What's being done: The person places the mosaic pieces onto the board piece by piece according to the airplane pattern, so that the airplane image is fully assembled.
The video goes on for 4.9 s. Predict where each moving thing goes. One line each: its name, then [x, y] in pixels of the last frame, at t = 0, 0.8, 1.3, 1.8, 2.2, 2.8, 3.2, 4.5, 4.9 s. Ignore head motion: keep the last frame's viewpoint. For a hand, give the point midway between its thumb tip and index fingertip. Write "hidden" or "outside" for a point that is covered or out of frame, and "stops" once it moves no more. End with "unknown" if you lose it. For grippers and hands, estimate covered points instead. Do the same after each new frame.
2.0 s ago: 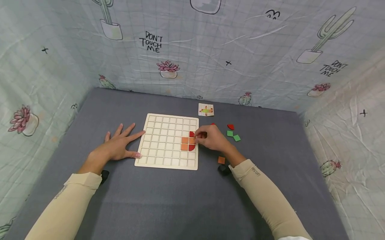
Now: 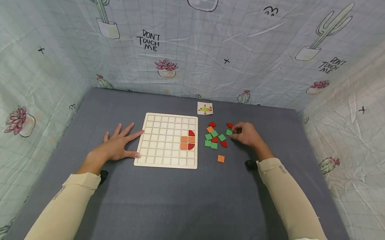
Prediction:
green square mosaic tile: [229, 133] [225, 134] [221, 134] [215, 136] [211, 137] [205, 139] [202, 139] [189, 140] [184, 140]
right hand: [230, 135] [226, 136] [222, 137] [216, 138] [211, 141] [206, 142] [203, 142] [190, 142] [184, 142]

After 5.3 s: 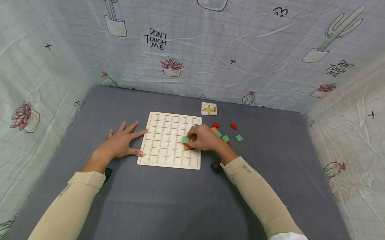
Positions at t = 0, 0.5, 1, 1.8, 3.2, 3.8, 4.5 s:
right hand: [186, 142] [183, 140] [181, 140] [180, 140] [179, 140] [189, 132] [217, 131]

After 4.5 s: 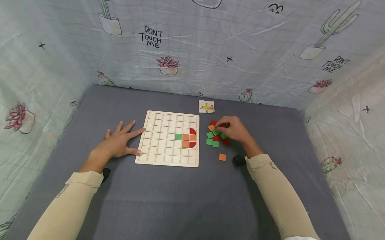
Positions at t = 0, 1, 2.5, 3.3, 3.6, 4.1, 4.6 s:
green square mosaic tile: [236, 135] [236, 135] [235, 134] [227, 133] [222, 134] [214, 137] [208, 138]
right hand: [215, 129] [236, 134] [234, 136] [226, 135] [221, 136] [213, 139] [206, 141]

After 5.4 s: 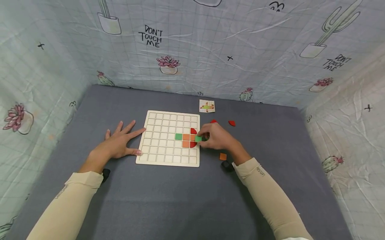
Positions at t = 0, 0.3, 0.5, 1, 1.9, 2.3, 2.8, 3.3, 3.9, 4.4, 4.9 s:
green square mosaic tile: [199, 139] [195, 140] [192, 140] [187, 141] [180, 144] stops
right hand: [196, 142] [192, 142] [190, 143] [185, 144] [179, 145] [177, 145] [176, 145] [176, 145] [175, 145] [187, 138] [206, 133]

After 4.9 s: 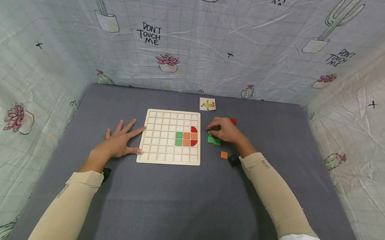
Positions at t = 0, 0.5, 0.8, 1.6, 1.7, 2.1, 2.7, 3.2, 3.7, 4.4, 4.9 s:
green square mosaic tile: [210, 133] [210, 133] [211, 133] [209, 131] [209, 131] [202, 133] [191, 136] [185, 136] [180, 135] [178, 135] [176, 134]
right hand: [207, 132] [211, 133] [211, 132] [208, 132] [208, 133] [201, 136] [191, 138] [185, 138] [180, 138] [176, 137] [174, 136]

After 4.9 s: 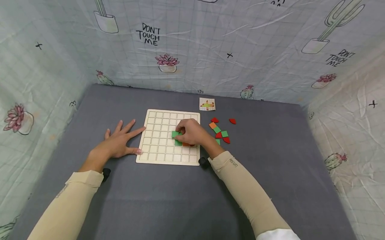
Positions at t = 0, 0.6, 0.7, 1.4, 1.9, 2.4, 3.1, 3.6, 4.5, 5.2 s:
right hand: [174, 136] [172, 136] [172, 136] [170, 136] [170, 136] [169, 136] [188, 133] [206, 139] [208, 142] [203, 143]

